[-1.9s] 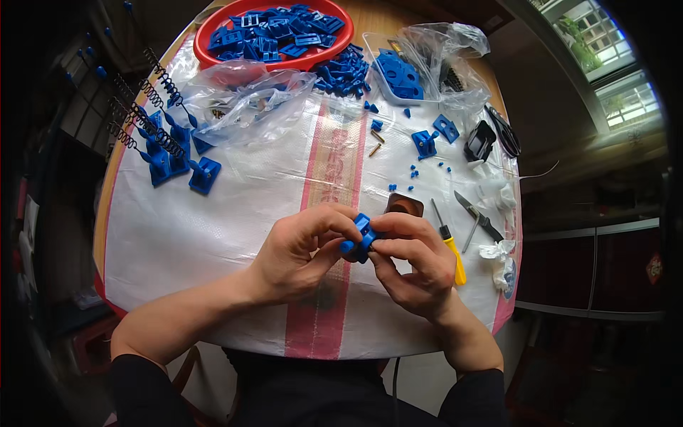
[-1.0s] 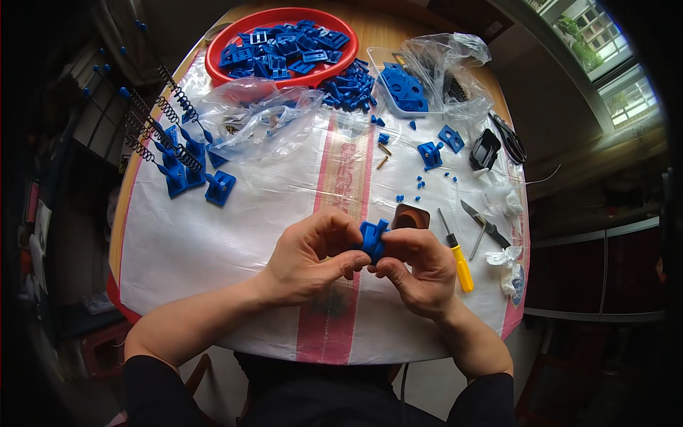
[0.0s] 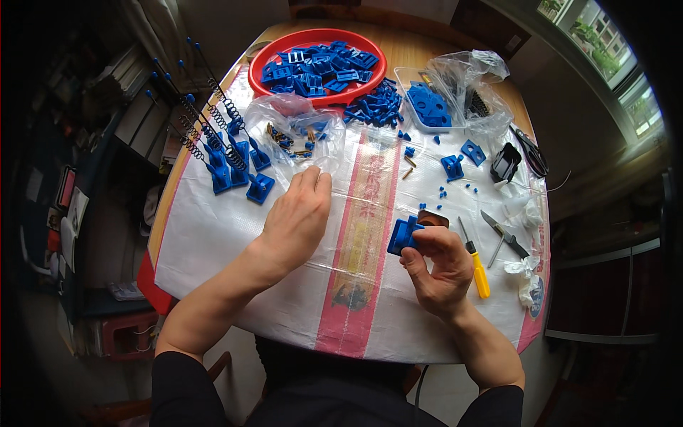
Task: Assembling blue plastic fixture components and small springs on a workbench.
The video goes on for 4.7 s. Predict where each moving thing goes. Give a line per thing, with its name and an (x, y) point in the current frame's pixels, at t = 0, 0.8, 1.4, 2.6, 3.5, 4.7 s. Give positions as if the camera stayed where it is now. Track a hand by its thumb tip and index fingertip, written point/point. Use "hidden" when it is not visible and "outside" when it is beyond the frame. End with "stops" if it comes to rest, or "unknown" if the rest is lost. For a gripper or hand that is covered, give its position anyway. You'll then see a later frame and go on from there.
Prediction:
left hand: (312, 199)/(325, 173) (305, 164)/(299, 141) (291, 157)/(295, 156) (379, 218)/(382, 210) (381, 231)/(389, 229) (386, 247)/(390, 231)

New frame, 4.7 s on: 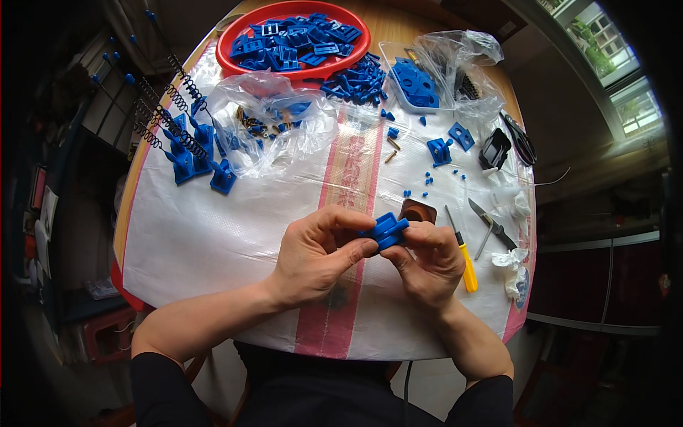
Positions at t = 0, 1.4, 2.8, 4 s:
blue plastic fixture: (386, 232) (363, 203) stops
yellow-handled screwdriver: (463, 250) (439, 276) (410, 263) (416, 255)
left hand: (370, 244)/(375, 225) (345, 198)/(352, 192) (348, 199)/(354, 194) (349, 204)/(353, 196)
right hand: (383, 256)/(407, 233) (451, 304)/(470, 291) (426, 297)/(433, 287) (433, 284)/(447, 267)

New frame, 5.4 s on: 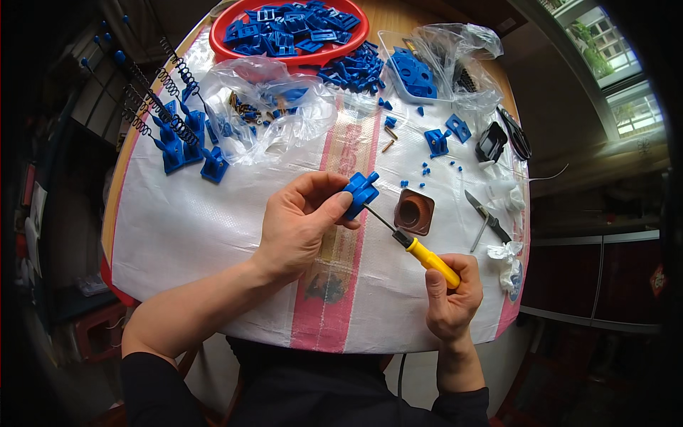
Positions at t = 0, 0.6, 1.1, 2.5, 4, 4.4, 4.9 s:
blue plastic fixture: (360, 195) (361, 196) (360, 195) (361, 213) (369, 229) (366, 226) (369, 233)
yellow-handled screwdriver: (413, 247) (415, 249) (416, 247) (422, 257) (424, 279) stops
left hand: (348, 197)/(350, 183) (350, 200)/(352, 184) (348, 200)/(349, 184) (363, 233)/(370, 183) (371, 248)/(393, 235) (368, 243)/(393, 223) (368, 250)/(393, 228)
right hand: (429, 272)/(443, 254) (436, 269)/(442, 260) (434, 271)/(442, 257) (434, 269)/(433, 264) (431, 287)/(425, 281) (412, 291)/(427, 271) (415, 288)/(426, 274)

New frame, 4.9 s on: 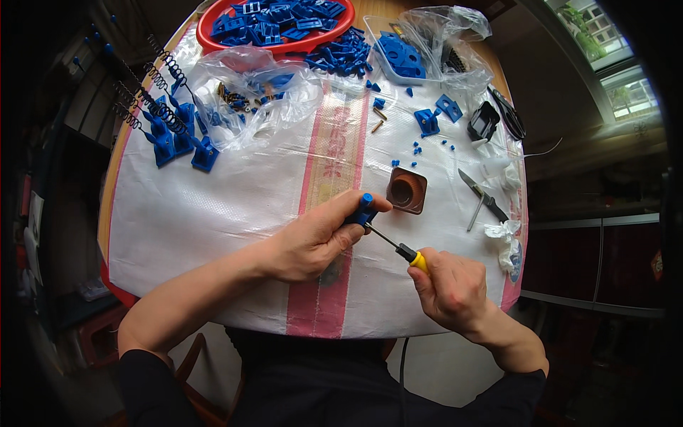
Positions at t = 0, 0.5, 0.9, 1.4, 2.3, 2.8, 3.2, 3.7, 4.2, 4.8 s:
blue plastic fixture: (362, 212) (358, 205) (355, 199) (364, 210) (366, 217) (365, 213) (362, 211) (357, 209) (371, 221) (387, 211)
yellow-handled screwdriver: (416, 258) (414, 253) (457, 243) (437, 208) stops
brown square holder with round socket: (407, 191) (407, 191) (407, 191) (407, 191) (407, 191) (407, 191) (407, 191) (415, 179) (422, 169) (422, 169)
left hand: (361, 230)/(386, 207) (359, 223)/(384, 200) (358, 219)/(377, 178) (361, 227)/(377, 189) (367, 232)/(380, 202) (367, 227)/(377, 201) (364, 220)/(373, 192) (356, 222)/(367, 190) (366, 234)/(380, 188) (333, 195)/(344, 156)
right hand: (412, 268)/(422, 253) (410, 265)/(417, 259) (457, 253)/(458, 251) (433, 210)/(445, 185) (382, 230)/(381, 215) (379, 234)/(379, 218) (409, 212)/(420, 182) (415, 202)/(425, 157) (381, 228)/(386, 208) (409, 231)/(411, 204)

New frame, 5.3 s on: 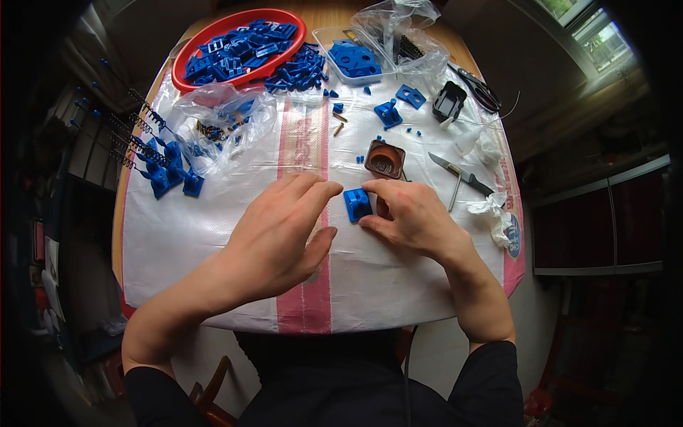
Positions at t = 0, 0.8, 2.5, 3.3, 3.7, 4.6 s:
left hand: (327, 230)/(343, 190) (347, 213)/(354, 201) (346, 218)/(355, 191) (351, 216)/(358, 192) stops
right hand: (368, 222)/(370, 196) (363, 224)/(359, 195) (358, 209)/(362, 197) (427, 59)/(421, 55) (411, 48)/(412, 47) (416, 43)/(428, 53)

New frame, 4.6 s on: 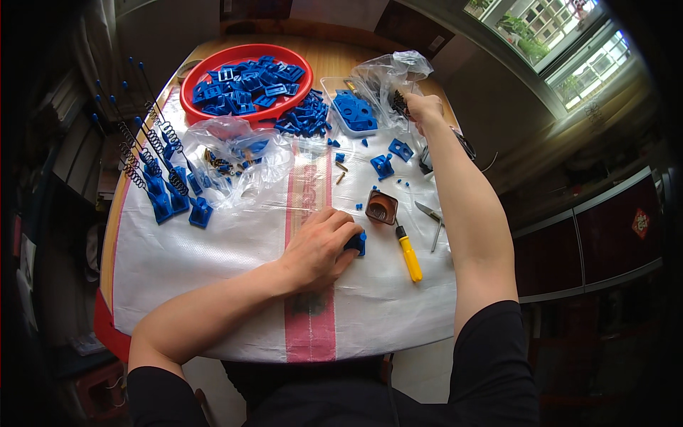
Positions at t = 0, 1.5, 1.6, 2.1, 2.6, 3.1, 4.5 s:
black coil spring with straight ends: hidden (353, 226) (359, 229) (370, 231) (382, 225) (392, 223) (381, 233)
left hand: (350, 252)/(358, 232) (340, 171)/(354, 176) (350, 171)/(363, 177) (356, 178)/(365, 185) (356, 186)/(368, 191) (367, 189)/(380, 195) (379, 185)/(387, 195)
right hand: (405, 98)/(414, 107) (377, 197)/(345, 226) (375, 199)/(341, 233) (379, 198)/(361, 223) (402, 206)/(386, 247) (415, 214)/(392, 253) (402, 217)/(369, 258)

